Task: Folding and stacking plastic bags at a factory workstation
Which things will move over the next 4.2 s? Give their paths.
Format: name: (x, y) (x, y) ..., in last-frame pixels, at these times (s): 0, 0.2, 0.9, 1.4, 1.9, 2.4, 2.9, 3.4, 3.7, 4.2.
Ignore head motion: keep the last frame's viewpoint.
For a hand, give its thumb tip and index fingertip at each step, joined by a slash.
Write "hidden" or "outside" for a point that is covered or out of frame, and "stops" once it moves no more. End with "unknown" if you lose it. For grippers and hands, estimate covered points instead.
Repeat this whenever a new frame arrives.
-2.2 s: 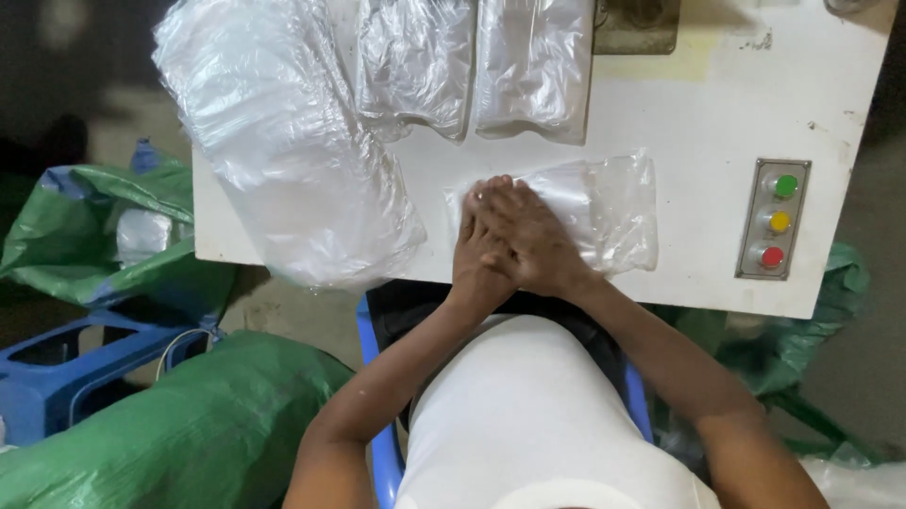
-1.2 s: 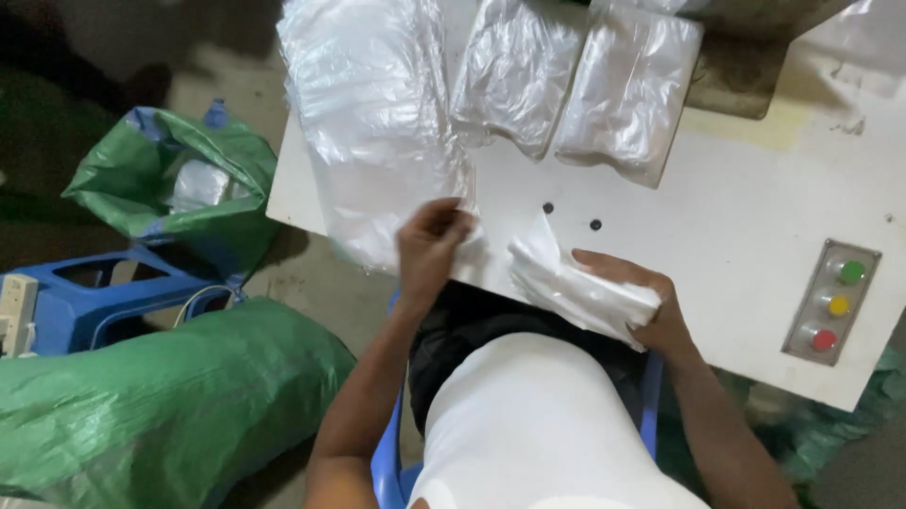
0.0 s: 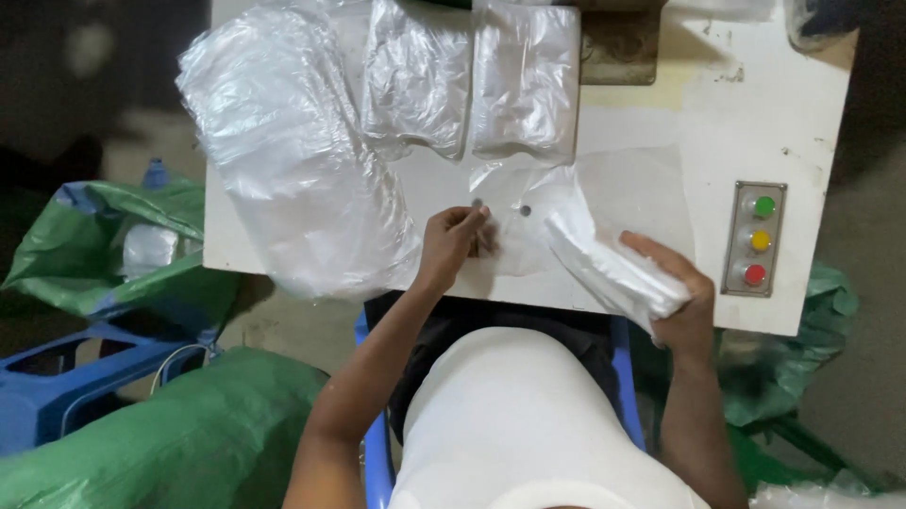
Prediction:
bundle of clear plastic bags: (612, 262) (610, 254) (582, 242) (535, 199) (553, 244) (556, 235) (548, 269) (542, 289) (525, 286) (472, 208)
single clear plastic bag: (573, 212) (573, 224) (586, 243) (539, 200) (568, 244) (562, 234) (551, 259) (543, 285) (526, 284) (472, 208)
left hand: (490, 209)/(488, 214) (506, 212)/(500, 210) (524, 259)/(544, 246) (605, 322)/(606, 314) (565, 309)/(568, 257) (542, 245)/(552, 204) (555, 236)/(555, 201) (554, 250)/(527, 243) (542, 259)/(528, 253) (483, 228)/(478, 214)
right hand: (618, 286)/(633, 236) (615, 269)/(629, 238) (578, 253)/(612, 236) (599, 219)/(581, 216) (670, 200)/(692, 181) (550, 229)/(587, 181) (578, 225)/(585, 209) (577, 245)/(592, 250) (630, 220)/(619, 215) outside

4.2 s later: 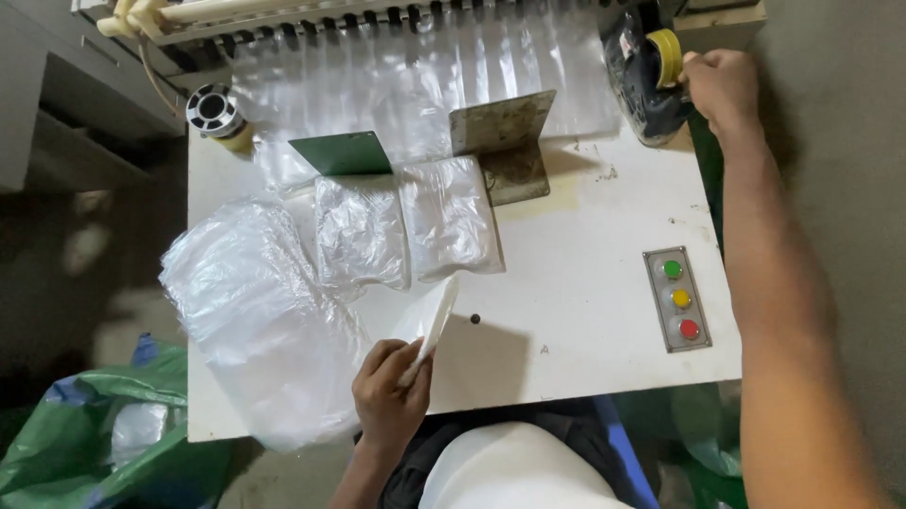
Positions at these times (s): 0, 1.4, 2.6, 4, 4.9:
bundle of clear plastic bags: (425, 328) (455, 199) (457, 209) stops
single clear plastic bag: (425, 328) (455, 199) (457, 209) stops
left hand: (428, 350)/(420, 339) (457, 336)/(453, 338) (250, 120)/(292, 157) (251, 158)/(282, 160) (204, 118)/(270, 170)
right hand: (687, 68)/(682, 82) (475, 204)/(498, 181) (616, 168)/(642, 159) (631, 165)/(631, 159) (615, 64)/(613, 85)

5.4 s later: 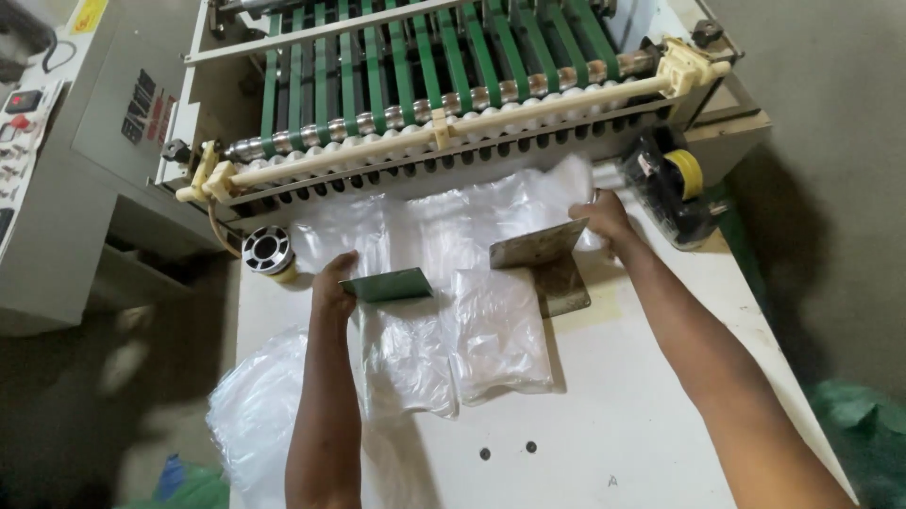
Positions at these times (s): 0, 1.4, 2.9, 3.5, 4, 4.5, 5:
bundle of clear plastic bags: (361, 233) (564, 484) outside (693, 405) (618, 505) outside (577, 502)
bundle of clear plastic bags: (517, 209) (664, 350) stops
single clear plastic bag: hidden hidden hidden outside (555, 490) (560, 507) (562, 482)
left hand: (351, 245)/(342, 259) outside/(517, 505) outside (498, 478)/(535, 470) outside/(487, 498) (506, 506)/(498, 501) outside
right hand: (568, 212)/(584, 200) outside outside/(561, 500) (702, 439)/(735, 420) outside/(625, 491) outside outside/(584, 474)

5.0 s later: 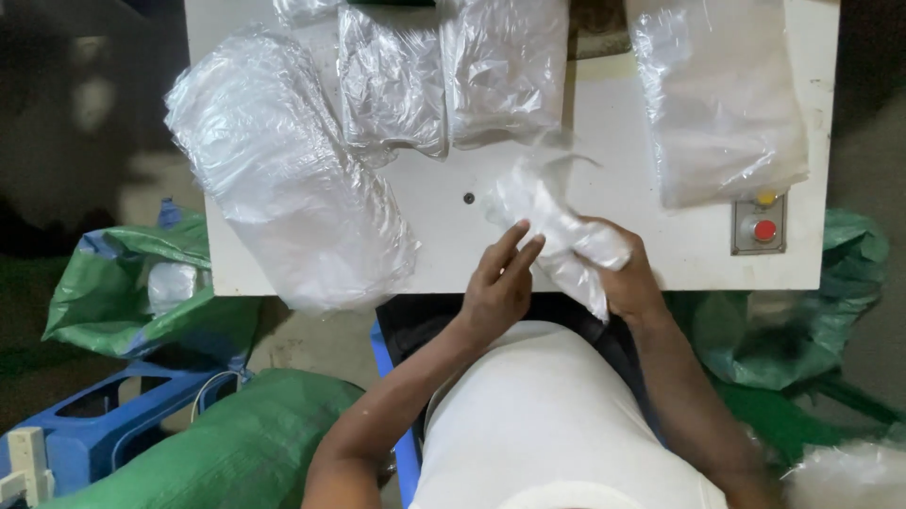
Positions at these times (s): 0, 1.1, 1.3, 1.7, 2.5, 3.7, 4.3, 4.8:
bundle of clear plastic bags: (559, 238) (541, 236) (546, 222) (570, 215) (571, 236) (551, 218) stops
bundle of clear plastic bags: (719, 96) (719, 96) (719, 96) (719, 96) (699, 91) (544, 320) (526, 364) (525, 276)
single clear plastic bag: (549, 219) (541, 231) (548, 218) (580, 213) (578, 237) (559, 217) stops
left hand: (517, 261)/(534, 242) (546, 249)/(531, 191) (556, 246)/(532, 182) (521, 240)/(518, 194) (497, 253)/(494, 223) (494, 330)/(474, 346) (530, 309)/(536, 275) (437, 220)/(510, 230)
right hand: (565, 255)/(571, 225) (624, 236)/(588, 214) (652, 176)/(636, 160) (477, 244)/(494, 183) (711, 84)/(771, 43) (615, 311)/(624, 235) (560, 360)/(497, 338) (554, 250)/(565, 259)

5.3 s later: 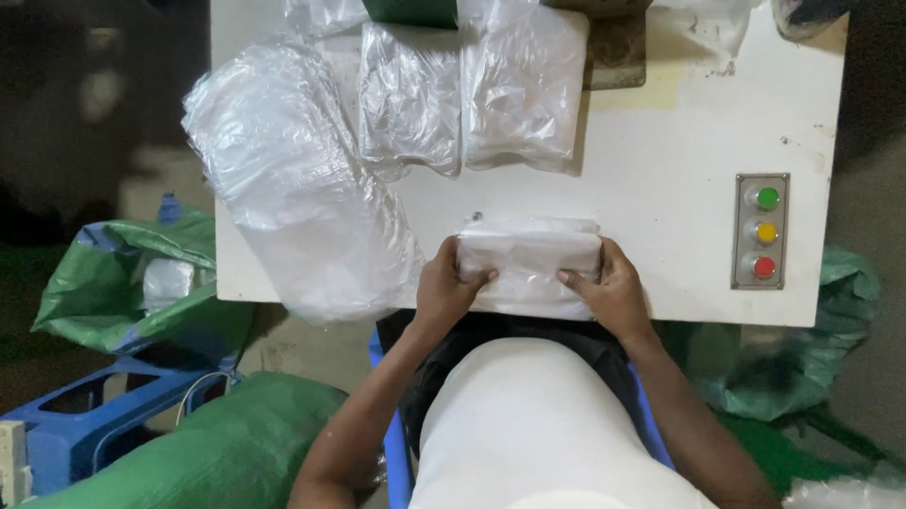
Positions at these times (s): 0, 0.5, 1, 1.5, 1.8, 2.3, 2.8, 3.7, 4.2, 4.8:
bundle of clear plastic bags: (531, 304) (588, 274) (540, 274) (542, 284) (560, 291) (568, 298) (579, 277) (637, 239) (593, 269) (540, 289)
bundle of clear plastic bags: (528, 262) (538, 259) (537, 259) (543, 272) (562, 272) (574, 284) (579, 272) (642, 233) (593, 269) (541, 286)
single clear plastic bag: (535, 304) (602, 278) (542, 277) (545, 284) (560, 291) (567, 302) hidden hidden hidden hidden
single clear plastic bag: hidden hidden hidden hidden hidden hidden hidden (518, 249) (525, 227) (562, 233)
left hand: (494, 272)/(465, 239) (534, 266)/(533, 223) (531, 256)/(492, 204) (529, 267)/(474, 204) (544, 288)/(540, 267) (514, 276)/(510, 270) (492, 247)/(490, 245) (476, 231)/(490, 239) (488, 245)/(499, 230) (507, 233)/(503, 226)
right hand: (562, 279)/(584, 244) (491, 269)/(500, 219) (559, 266)/(597, 237) (550, 290)/(553, 257) (568, 301)/(568, 269) (583, 291)/(584, 268) (598, 292)/(597, 264) (663, 312)/(664, 264) (610, 308)/(607, 277) (571, 316)/(571, 272)

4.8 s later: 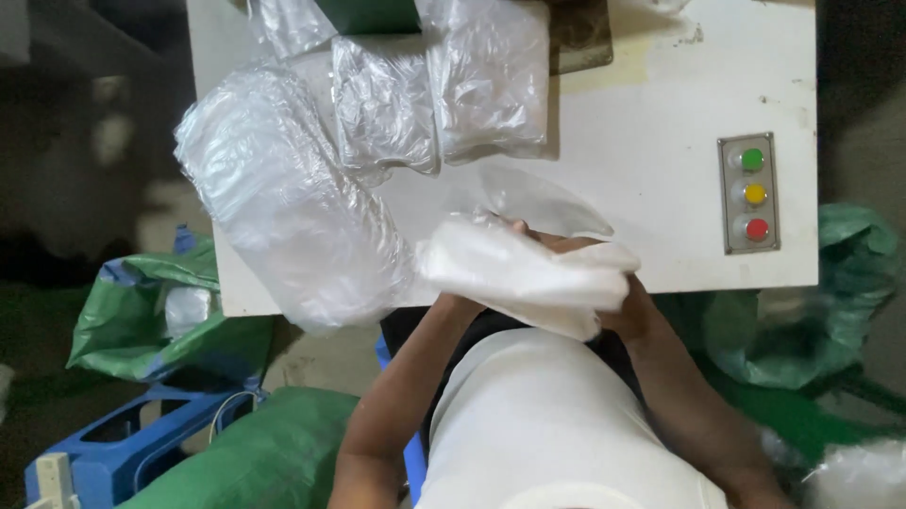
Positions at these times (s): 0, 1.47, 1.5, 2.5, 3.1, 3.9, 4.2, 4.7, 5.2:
bundle of clear plastic bags: (524, 276) (522, 242) (523, 249) (550, 255) (563, 273) (596, 228) (594, 251) (578, 249) (565, 258)
bundle of clear plastic bags: (524, 273) (522, 242) (523, 249) (550, 255) (563, 273) (596, 228) (594, 251) (578, 249) (565, 258)
single clear plastic bag: (538, 219) (546, 246) (544, 252) (553, 237) (563, 269) (596, 228) (606, 248) (584, 242) (568, 248)
left hand: (489, 226)/(485, 219) (645, 319)/(647, 310) (632, 312)/(634, 290) (534, 254)/(522, 255) (538, 230)/(511, 211) (571, 279)/(578, 256) (547, 272)/(552, 226) (540, 257)/(547, 220) (528, 229)/(529, 210)
right hand: (550, 298)/(548, 255) (582, 220)/(590, 200) (592, 212)/(602, 192) (549, 252)/(542, 225) (594, 220)/(601, 202) (621, 193)/(618, 187) (539, 237)/(530, 202) (607, 216)/(636, 179) (696, 211)/(747, 176)

